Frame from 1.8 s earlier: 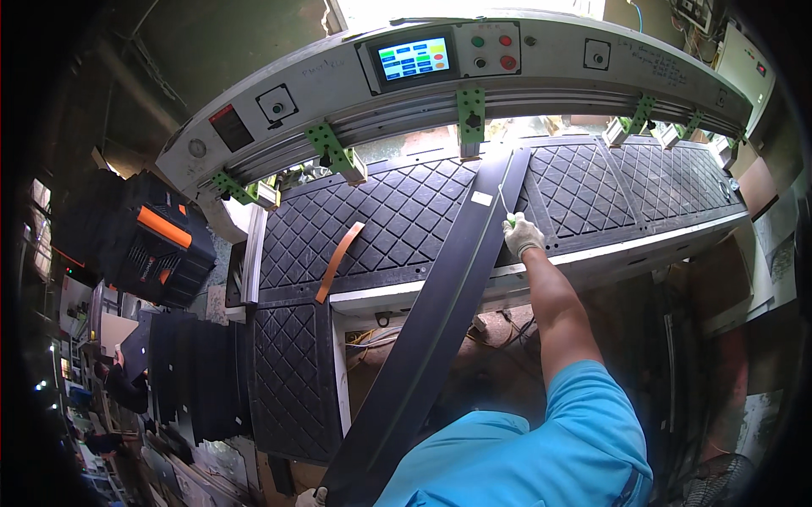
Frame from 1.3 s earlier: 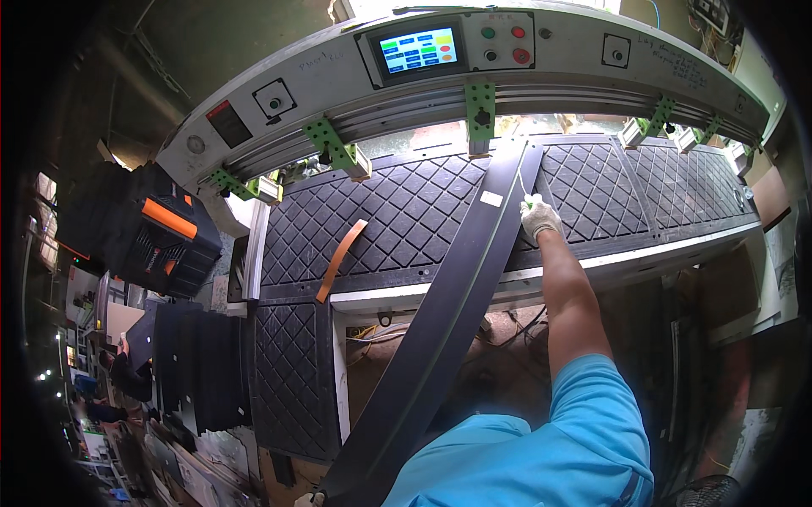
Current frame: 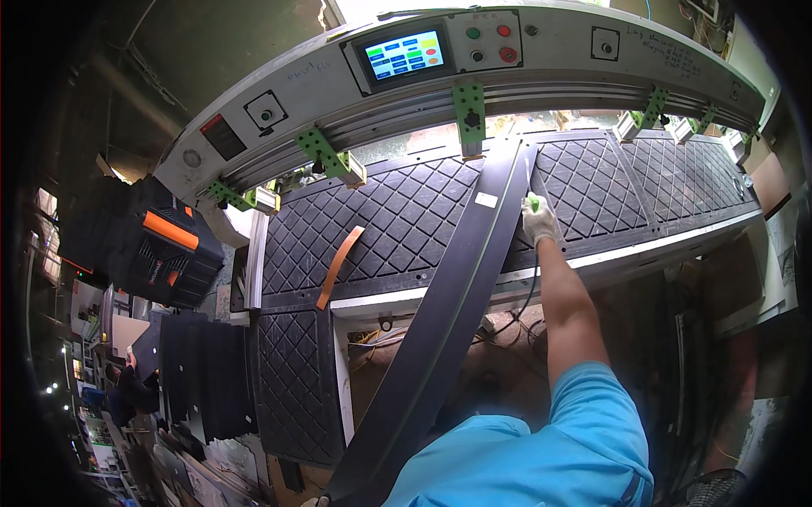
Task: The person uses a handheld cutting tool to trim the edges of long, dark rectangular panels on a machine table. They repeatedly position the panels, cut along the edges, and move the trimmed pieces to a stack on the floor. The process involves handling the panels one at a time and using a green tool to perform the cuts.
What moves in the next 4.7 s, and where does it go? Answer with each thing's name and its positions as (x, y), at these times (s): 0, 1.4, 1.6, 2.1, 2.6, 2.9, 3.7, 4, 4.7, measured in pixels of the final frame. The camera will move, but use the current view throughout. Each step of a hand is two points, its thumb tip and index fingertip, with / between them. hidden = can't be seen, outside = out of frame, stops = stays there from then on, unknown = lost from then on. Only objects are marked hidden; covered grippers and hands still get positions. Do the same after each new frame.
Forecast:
long dark grooved panel: (443, 322) (343, 403) (326, 385) (307, 380) (309, 382) (306, 380) (295, 366) (290, 358) (291, 359)
green-handled tool with long nozzle: (533, 203) (366, 349) (338, 342) (319, 332) (310, 337) (300, 332) (297, 331) (294, 329) (292, 328)
left hand: (325, 495)/(323, 501) outside outside outside outside outside (317, 461)/(279, 442) stops
right hand: (523, 201)/(529, 199) (349, 358)/(358, 342) (324, 351)/(332, 337) (309, 340)/(316, 330) (305, 348)/(310, 338) (297, 346)/(303, 337) (293, 342)/(300, 325) stops

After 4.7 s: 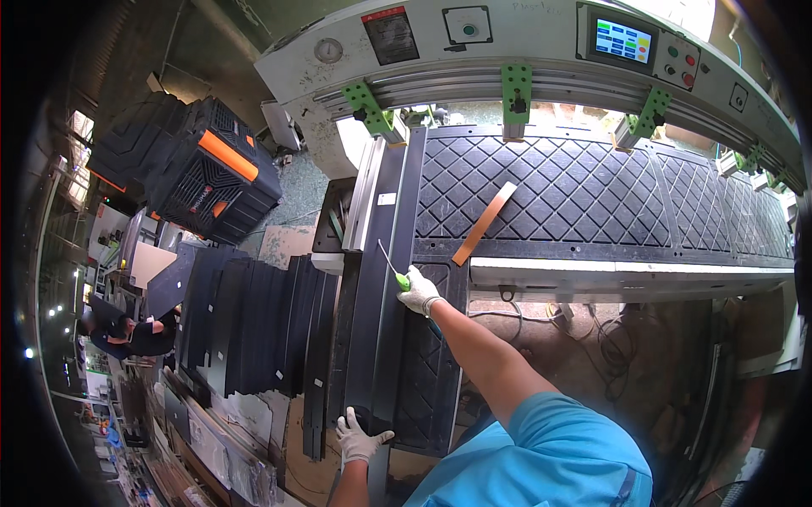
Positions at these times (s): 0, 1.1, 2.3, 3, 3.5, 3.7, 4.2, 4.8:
green-handled tool with long nozzle: (402, 280) (622, 335) (648, 297) (620, 261) (615, 246) (609, 232) (543, 114) (525, 91)
thin orange strip: (485, 222) (485, 222) (474, 184) (405, 164) (408, 157) stops
left hand: (394, 435)/(346, 408) (470, 371)/(451, 354) (469, 213)/(461, 201) (406, 187)/(403, 185) (408, 181)/(406, 178) stops
right hand: (401, 293)/(405, 278) (615, 350)/(617, 353) (636, 299)/(637, 307) (608, 267)/(608, 267) (605, 255)/(602, 250) (598, 238)/(599, 231) (538, 118)/(533, 89) (519, 98)/(510, 68)

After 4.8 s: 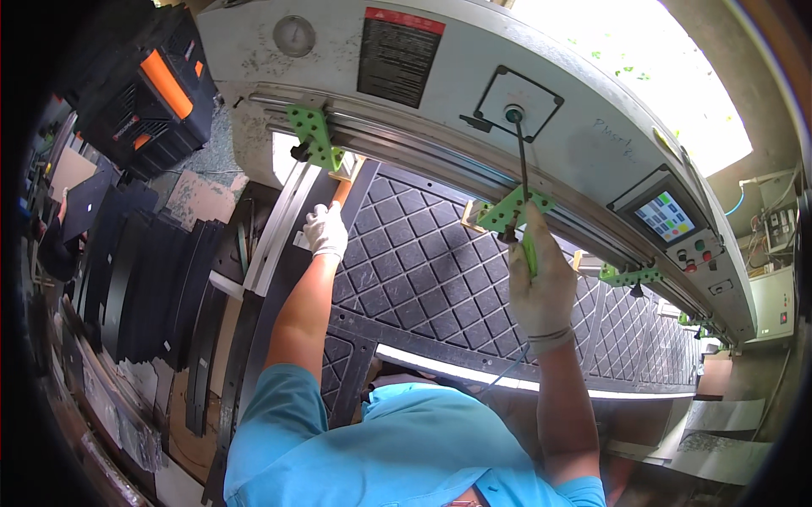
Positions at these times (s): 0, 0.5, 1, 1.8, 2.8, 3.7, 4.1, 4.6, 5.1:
long dark grooved panel: (263, 330) (263, 330) (268, 360) (256, 360) (258, 360) (259, 360) (260, 361) (267, 351) (279, 366)
green-handled tool with long nozzle: (529, 253) (436, 359) (466, 347) (466, 389) (452, 387) (439, 388) (452, 388) (465, 390) (447, 373)
thin orange strip: (344, 189) (338, 199) (335, 212) (335, 212) (335, 212) (335, 212) (335, 212) (331, 210) (362, 233)
left hand: (333, 217)/(333, 207) (332, 223)/(332, 219) (324, 295)/(314, 281) (302, 360)/(288, 344) (303, 360)/(288, 343) (303, 359)/(288, 342) (303, 359)/(288, 343) (342, 263)/(313, 234) (351, 286)/(343, 264)
right hand: (515, 254)/(530, 210) (425, 368)/(426, 339) (454, 352)/(459, 330) (454, 392)/(462, 376) (439, 390)/(447, 373) (428, 393)/(436, 373) (440, 393)/(448, 373) (451, 394)/(460, 376) (431, 374)/(440, 355)

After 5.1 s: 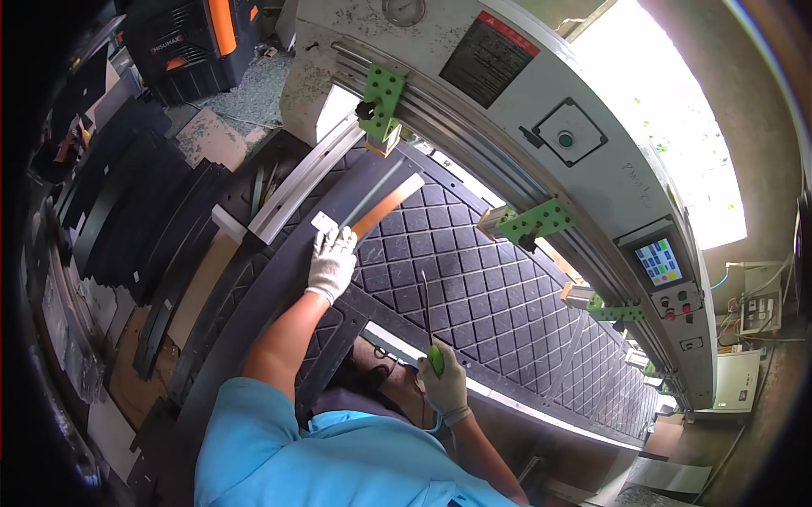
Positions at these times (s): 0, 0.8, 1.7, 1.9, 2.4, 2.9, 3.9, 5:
long dark grooved panel: (260, 319) (264, 333) (267, 324) (267, 324) (267, 324) (267, 324) (233, 372) (147, 465)
green-handled tool with long nozzle: (435, 361) (407, 232) (418, 274) (443, 343) (499, 415) (480, 389) (334, 436) (205, 437)
thin orange strip: (382, 209) (376, 254) (388, 257) (421, 281) (504, 371) (499, 377) stops
left hand: (353, 258)/(352, 235) (354, 289)/(351, 273) (354, 289)/(355, 276) (380, 314)/(381, 310) (464, 361)/(464, 360) (348, 399)/(340, 384) (192, 442)/(196, 432) unknown
right hand: (421, 359)/(432, 343) (394, 231)/(405, 227) (406, 271)/(415, 264) (433, 342)/(443, 332) (491, 412)/(499, 405) (468, 393)/(472, 382) (323, 443)/(325, 430) (187, 435)/(179, 416)

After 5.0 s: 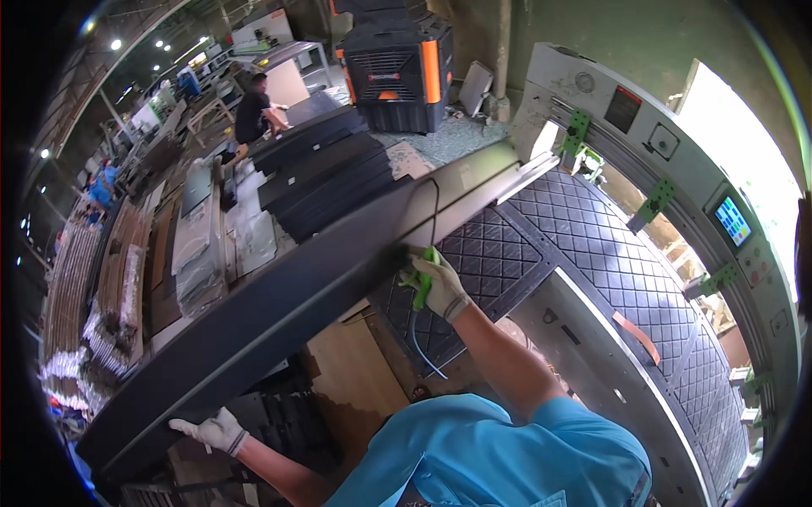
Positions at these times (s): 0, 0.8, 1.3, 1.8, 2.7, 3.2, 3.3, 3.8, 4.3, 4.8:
long dark grooved panel: (311, 292) (163, 244) (290, 138) (338, 180) (432, 249) (437, 306) (433, 301) (420, 290) (418, 286) (437, 278)
green-handled tool with long nozzle: (425, 273) (335, 242) (317, 255) (333, 306) (374, 343) (426, 351) (437, 340) (439, 329) (462, 315) (576, 320)
right hand: (414, 260)/(411, 249) (312, 226)/(308, 219) (298, 247)/(306, 230) (315, 291)/(324, 271) (362, 327)/(365, 325) (430, 327)/(436, 318) (444, 317)/(449, 309) (451, 303)/(452, 305) (470, 291)/(471, 295) (570, 319)/(573, 314)

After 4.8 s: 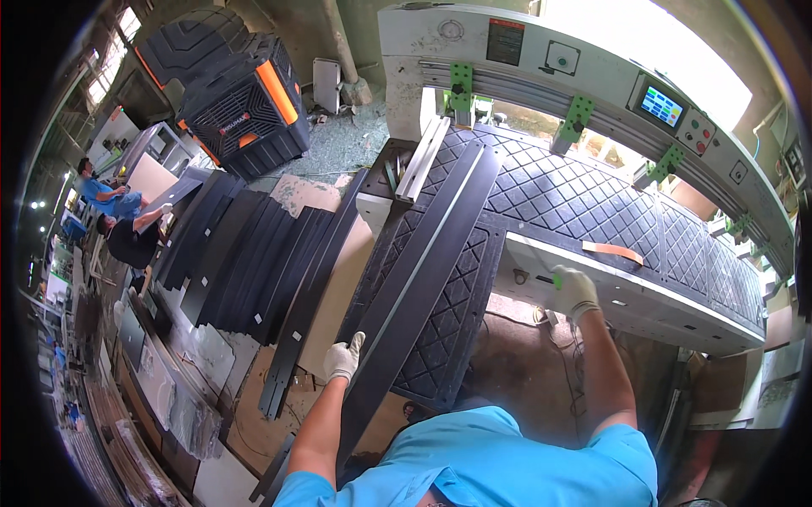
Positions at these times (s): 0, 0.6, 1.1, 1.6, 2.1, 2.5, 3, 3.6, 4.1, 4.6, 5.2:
long dark grooved panel: (400, 311) (404, 305) (404, 310) (404, 300) (401, 290) (406, 282) (402, 295) (417, 279) stops
green-handled tool with long nozzle: (558, 281) (438, 284) (436, 283) (444, 268) (444, 259) (443, 257) (444, 257) (557, 368) (605, 349) (642, 361) (637, 311)
thin orange strip: (614, 250) (614, 250) (614, 250) (614, 250) (614, 250) (614, 250) (614, 250) (614, 250) (614, 250) (617, 254) (539, 182)
left hand: (362, 334)/(350, 355) (372, 329)/(356, 345) (358, 406)/(323, 391) (353, 409)/(335, 421) (354, 397)/(334, 407) (353, 394)/(335, 399) (356, 390)/(328, 381) (445, 377)/(436, 363) (556, 301)/(557, 285) (591, 259)/(594, 250) (515, 202)/(517, 190)
right hand: (553, 284)/(552, 277) (431, 291)/(436, 274) (431, 289)/(437, 277) (434, 275)/(438, 261) (433, 265)/(435, 259) (432, 261)/(434, 256) (433, 262)/(434, 257) (548, 373)/(549, 374) (599, 352)/(602, 346) (634, 362)/(637, 356) (629, 317)/(632, 308)

